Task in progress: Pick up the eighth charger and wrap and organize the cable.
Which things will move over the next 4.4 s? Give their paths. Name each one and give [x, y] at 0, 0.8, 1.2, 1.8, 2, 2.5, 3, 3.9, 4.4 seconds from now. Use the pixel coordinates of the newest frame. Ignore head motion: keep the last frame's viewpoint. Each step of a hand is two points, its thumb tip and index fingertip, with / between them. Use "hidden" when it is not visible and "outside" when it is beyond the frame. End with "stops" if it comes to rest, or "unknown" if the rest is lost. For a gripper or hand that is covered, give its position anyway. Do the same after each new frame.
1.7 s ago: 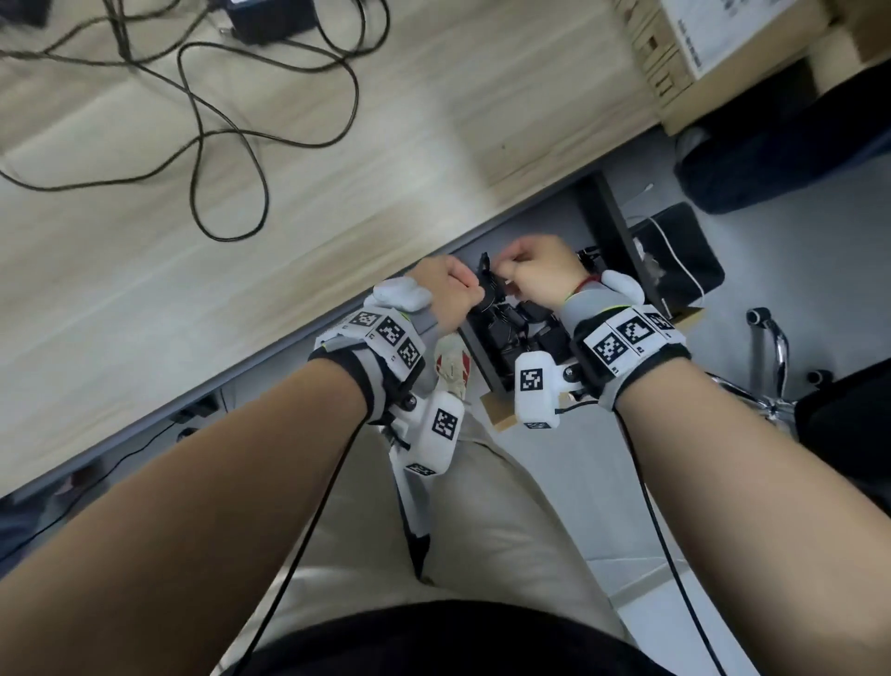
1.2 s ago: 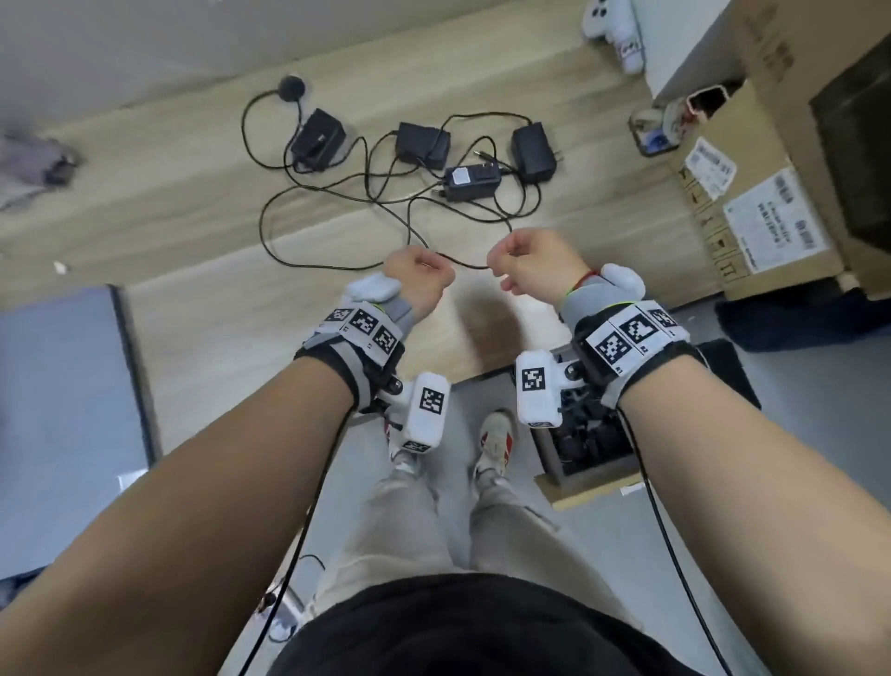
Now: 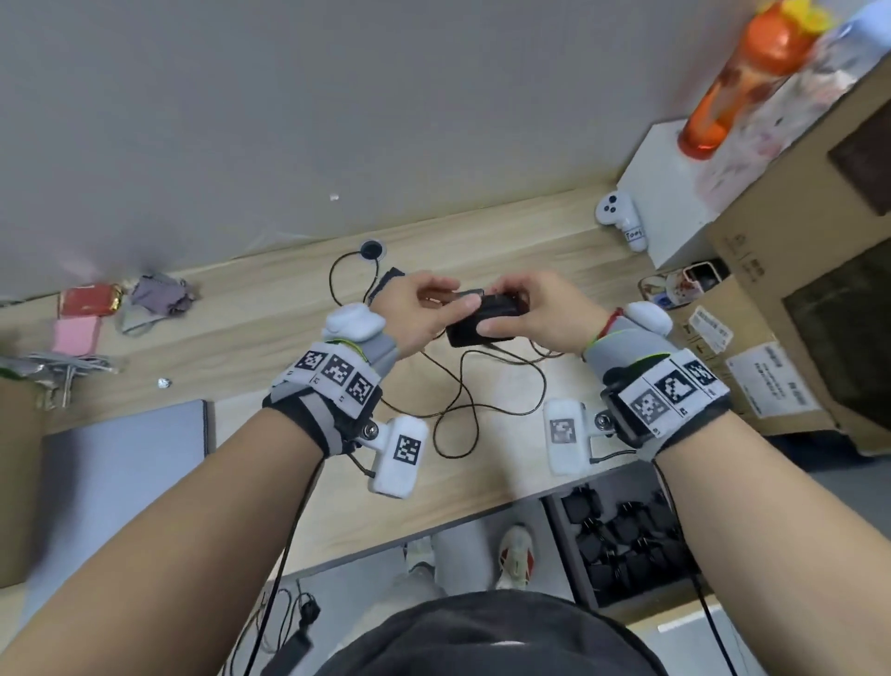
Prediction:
black charger with cable: [482, 318] [451, 161] [451, 255] [379, 235] [370, 259] [399, 295] [422, 261] [398, 269] [433, 244]
left hand: [479, 298]/[460, 286] [444, 120]/[445, 175] [457, 229]/[446, 244] [428, 223]/[386, 221] [424, 246]/[375, 239] [439, 299]/[408, 275] [472, 285]/[435, 255] [435, 284]/[407, 249] [484, 271]/[442, 240]
right hand: [477, 329]/[480, 310] [452, 280]/[481, 333] [490, 198]/[500, 277] [465, 279]/[465, 299] [457, 277]/[470, 297] [420, 246]/[456, 248] [453, 203]/[466, 251] [434, 220]/[455, 239] [465, 198]/[466, 237]

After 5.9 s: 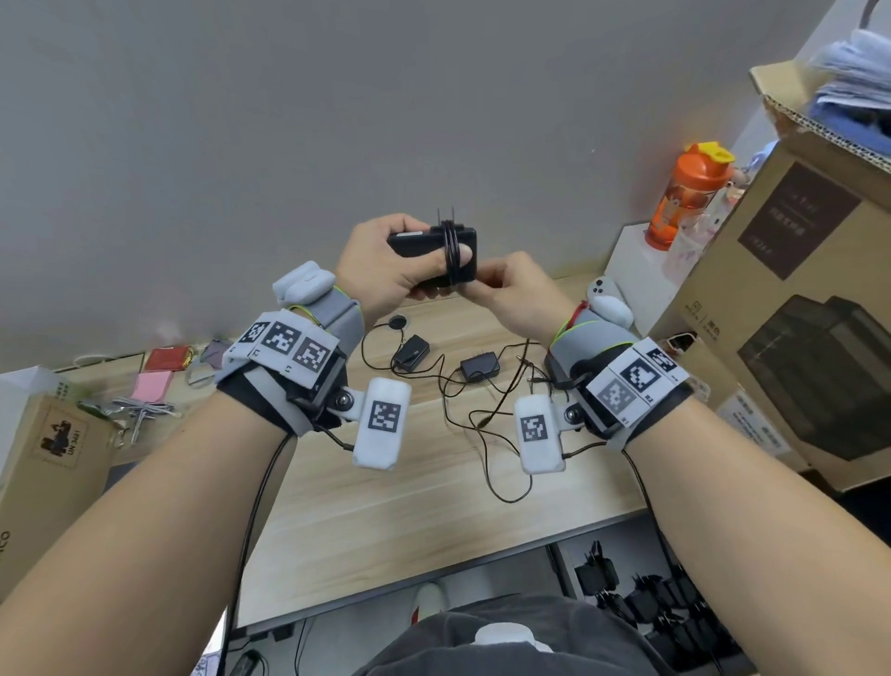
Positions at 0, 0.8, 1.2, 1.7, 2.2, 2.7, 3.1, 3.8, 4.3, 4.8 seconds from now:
black charger with cable: [434, 256] [444, 296] [458, 284] [426, 254] [435, 280] [451, 295] [437, 281] [447, 280] [436, 272] [436, 276]
left hand: [464, 254]/[435, 248] [471, 307]/[444, 288] [495, 295]/[466, 274] [449, 249]/[416, 242] [463, 271]/[446, 250] [474, 286]/[463, 274] [445, 269]/[446, 257] [463, 284]/[448, 247] [440, 284]/[451, 257] [436, 267]/[454, 270]
right hand: [453, 279]/[450, 298] [466, 244]/[478, 250] [478, 249]/[481, 279] [446, 291]/[443, 305] [446, 286]/[470, 290] [469, 252]/[491, 233] [456, 284]/[457, 291] [457, 271]/[475, 275] [455, 278]/[463, 246] [463, 264]/[457, 248]

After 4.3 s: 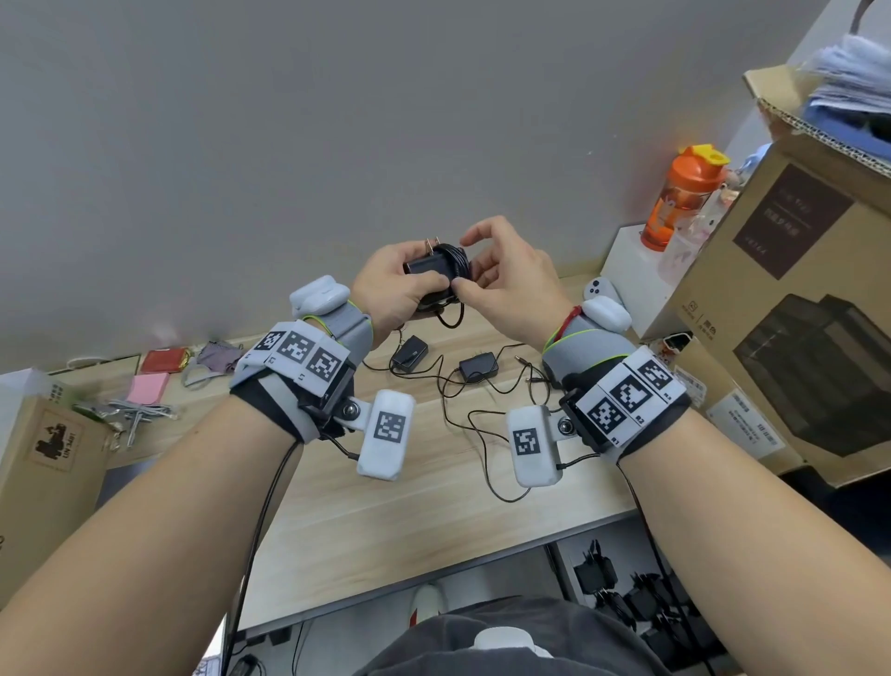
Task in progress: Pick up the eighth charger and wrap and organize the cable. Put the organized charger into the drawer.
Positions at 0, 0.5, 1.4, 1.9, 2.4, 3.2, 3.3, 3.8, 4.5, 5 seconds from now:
black charger with cable: [439, 272] [439, 275] [458, 298] [480, 322] [529, 363] [659, 516] [667, 544] [650, 570] [629, 558] [629, 559]
left hand: [442, 284]/[453, 257] [439, 266]/[456, 269] [491, 303]/[477, 280] [503, 333]/[498, 308] [542, 312]/[533, 342] [634, 519]/[624, 506] [640, 546]/[633, 534] [603, 595]/[613, 598] [591, 592]/[587, 586] [591, 586]/[591, 581]
right hand: [457, 277]/[466, 246] [465, 263]/[460, 248] [485, 251]/[493, 253] [497, 287]/[503, 295] [543, 340]/[534, 340] [672, 522]/[674, 502] [677, 550]/[675, 531] [653, 574]/[658, 552] [633, 557]/[640, 540] [635, 561]/[646, 544]

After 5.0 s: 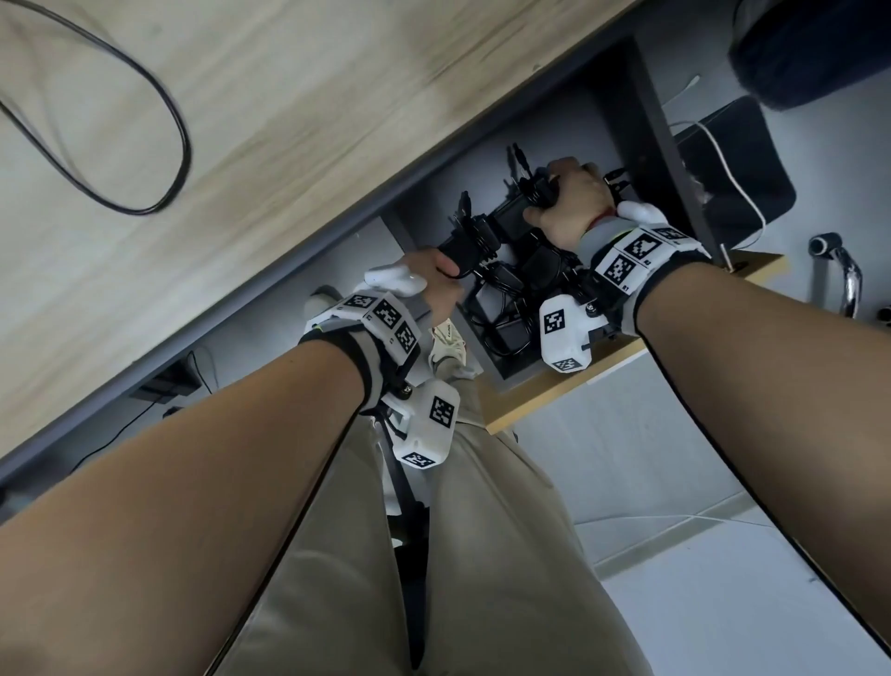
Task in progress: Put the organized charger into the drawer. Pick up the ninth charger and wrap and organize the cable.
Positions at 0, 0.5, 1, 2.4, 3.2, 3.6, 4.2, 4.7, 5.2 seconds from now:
left hand: [452, 278]/[456, 267] [467, 269]/[474, 266] outside unknown
right hand: [529, 210]/[550, 173] [515, 196]/[508, 194] outside unknown

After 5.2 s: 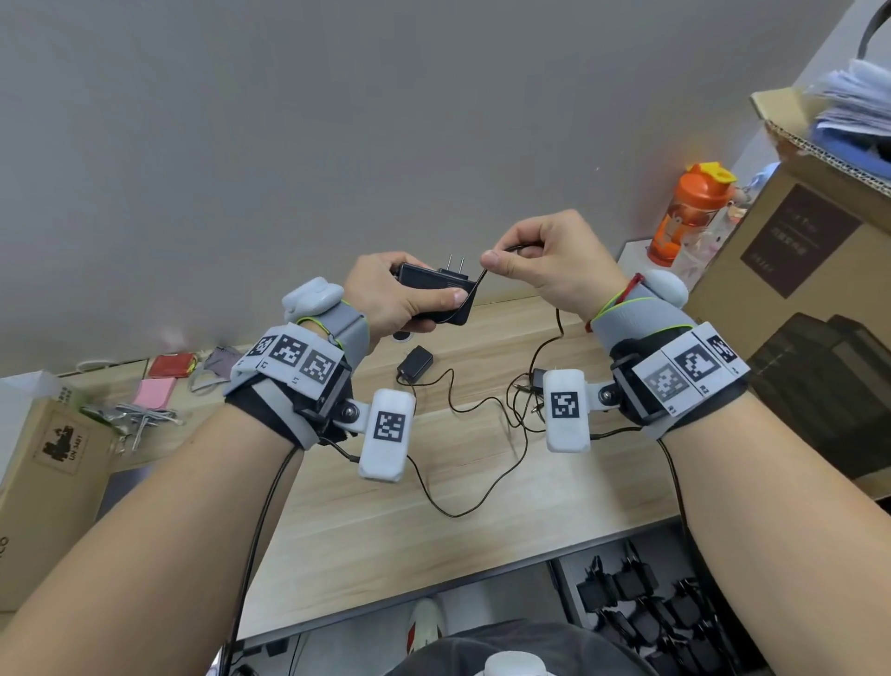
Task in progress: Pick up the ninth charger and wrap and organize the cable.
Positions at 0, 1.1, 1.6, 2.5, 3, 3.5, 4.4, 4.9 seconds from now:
black charger with cable: [436, 293] [421, 272] [461, 287] [451, 281] [468, 275] [434, 268] [456, 252] [442, 283]
left hand: [473, 299]/[443, 286] [448, 275]/[422, 261] [494, 302]/[467, 276] [478, 287]/[452, 268] [504, 284]/[471, 262] [463, 260]/[432, 259] [480, 242]/[446, 242] [471, 277]/[429, 270]
right hand: [472, 252]/[491, 266] [452, 289]/[451, 312] [491, 235]/[497, 251] [475, 250]/[482, 260] [488, 257]/[494, 291] [461, 282]/[460, 296] [476, 284]/[468, 308] [463, 283]/[477, 295]

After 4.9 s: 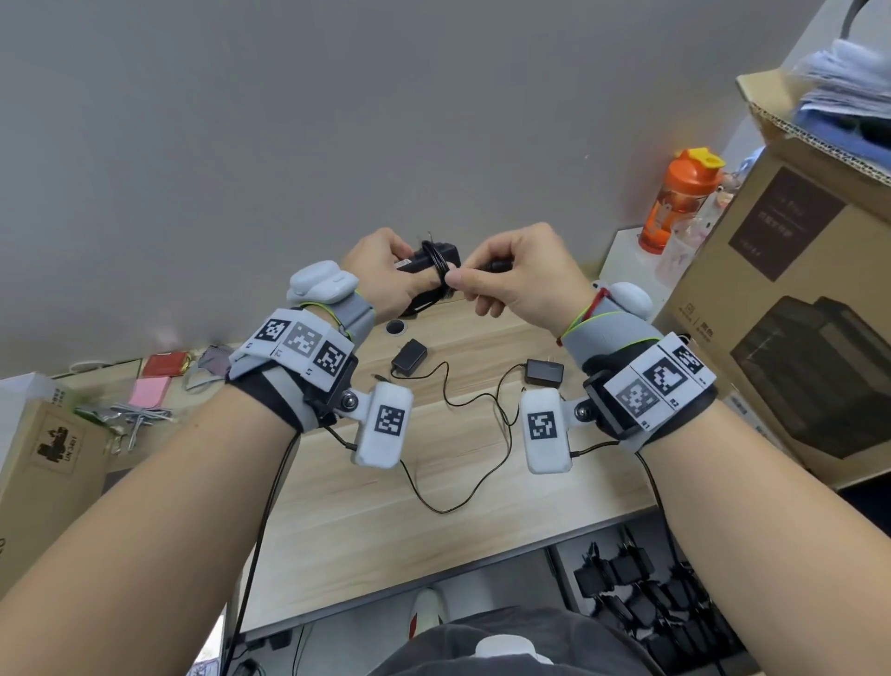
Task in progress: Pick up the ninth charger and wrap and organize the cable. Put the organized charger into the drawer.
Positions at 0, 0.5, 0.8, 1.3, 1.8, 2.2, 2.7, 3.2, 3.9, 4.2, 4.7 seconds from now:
black charger with cable: [429, 273] [446, 283] [432, 277] [448, 277] [458, 274] [454, 281] [457, 283] [466, 295] [474, 302] [497, 313] [607, 429]
left hand: [458, 266]/[416, 261] [477, 272]/[455, 281] [443, 264]/[445, 275] [456, 269]/[454, 272] [455, 263]/[461, 277] [463, 243]/[463, 278] [479, 240]/[472, 280] [506, 306]/[489, 289] [510, 298]/[488, 287] [491, 294]/[495, 292] [593, 442]/[588, 424]
right hand: [449, 272]/[464, 284] [467, 250]/[489, 235] [459, 279]/[461, 279] [463, 273]/[474, 267] [476, 258]/[483, 243] [471, 270]/[469, 235] [479, 262]/[480, 256] [495, 250]/[500, 251] [496, 271]/[495, 277] [515, 297]/[510, 305] [614, 444]/[621, 422]

